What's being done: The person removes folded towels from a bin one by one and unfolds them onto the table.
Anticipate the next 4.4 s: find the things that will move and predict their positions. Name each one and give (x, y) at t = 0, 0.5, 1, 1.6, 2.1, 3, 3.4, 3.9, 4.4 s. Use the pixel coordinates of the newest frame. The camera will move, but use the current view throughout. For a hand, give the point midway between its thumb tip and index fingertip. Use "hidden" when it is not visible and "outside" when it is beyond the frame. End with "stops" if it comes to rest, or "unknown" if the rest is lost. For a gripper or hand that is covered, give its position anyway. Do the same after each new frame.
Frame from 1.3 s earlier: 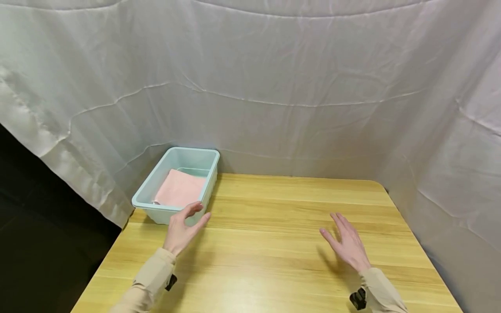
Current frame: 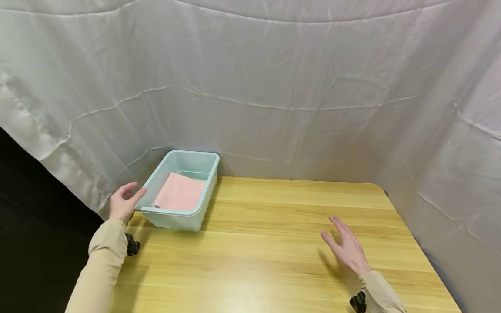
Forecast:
light blue plastic bin: (178, 190) (178, 190) (181, 191) (188, 193) (198, 196) (227, 203) (239, 208) (250, 212) (259, 217)
pink towel: (180, 193) (180, 193) (183, 194) (191, 197) (201, 199) (227, 208) (239, 212) (248, 218) (256, 223)
left hand: (142, 186) (144, 189) (149, 194) (158, 198) (168, 201) (196, 208) (209, 212) (220, 218) (229, 222)
right hand: (328, 225) (327, 227) (326, 229) (325, 229) (320, 225) (309, 216) (299, 210) (283, 201) (266, 193)

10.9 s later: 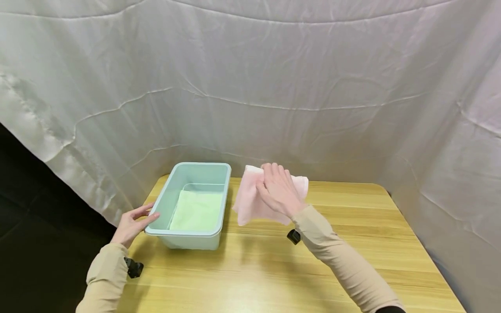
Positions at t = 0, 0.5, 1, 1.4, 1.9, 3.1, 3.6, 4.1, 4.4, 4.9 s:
pink towel: (266, 197) (270, 213) (268, 220) (271, 221) (269, 230) (290, 241) (277, 239) stops
left hand: (158, 208) (151, 206) (216, 199) (243, 205) (248, 206) (263, 228) (252, 223) (250, 224) stops
right hand: (263, 176) (267, 192) (266, 198) (270, 200) (274, 205) (309, 229) (297, 226) (289, 225) (276, 228) (265, 230)

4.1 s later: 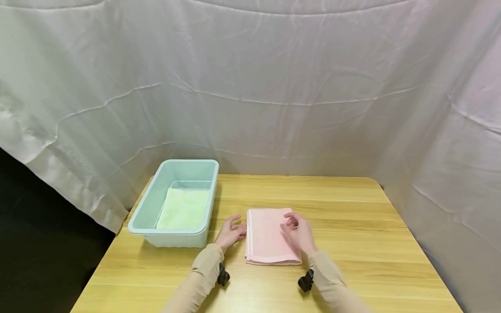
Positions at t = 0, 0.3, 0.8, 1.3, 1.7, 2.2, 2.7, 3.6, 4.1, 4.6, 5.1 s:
right hand: (284, 222) (271, 225) (260, 227) (256, 232) (253, 235) (254, 238) (258, 236) (257, 235) (259, 237) (261, 229) (262, 228)

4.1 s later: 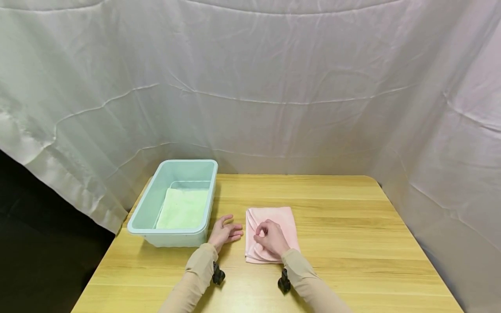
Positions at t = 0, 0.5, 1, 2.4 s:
left hand: (235, 220) (236, 220) (238, 220) (252, 224)
right hand: (258, 236) (260, 228) (261, 227) (275, 218)

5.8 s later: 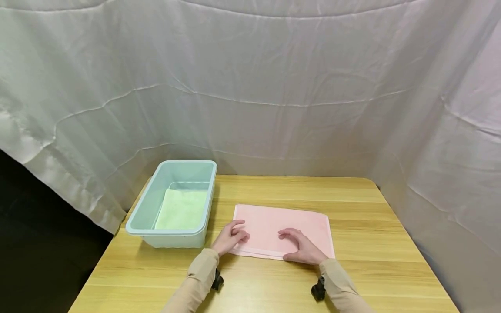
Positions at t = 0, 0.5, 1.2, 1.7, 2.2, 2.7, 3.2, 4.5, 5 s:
pink towel: (282, 233) (282, 229) (282, 226) (282, 225) (281, 225) (281, 225) (278, 223) (268, 232) (268, 232)
right hand: (281, 245) (277, 239) (275, 232) (271, 230) (272, 236) (274, 245) (268, 238) (258, 246) (258, 246)

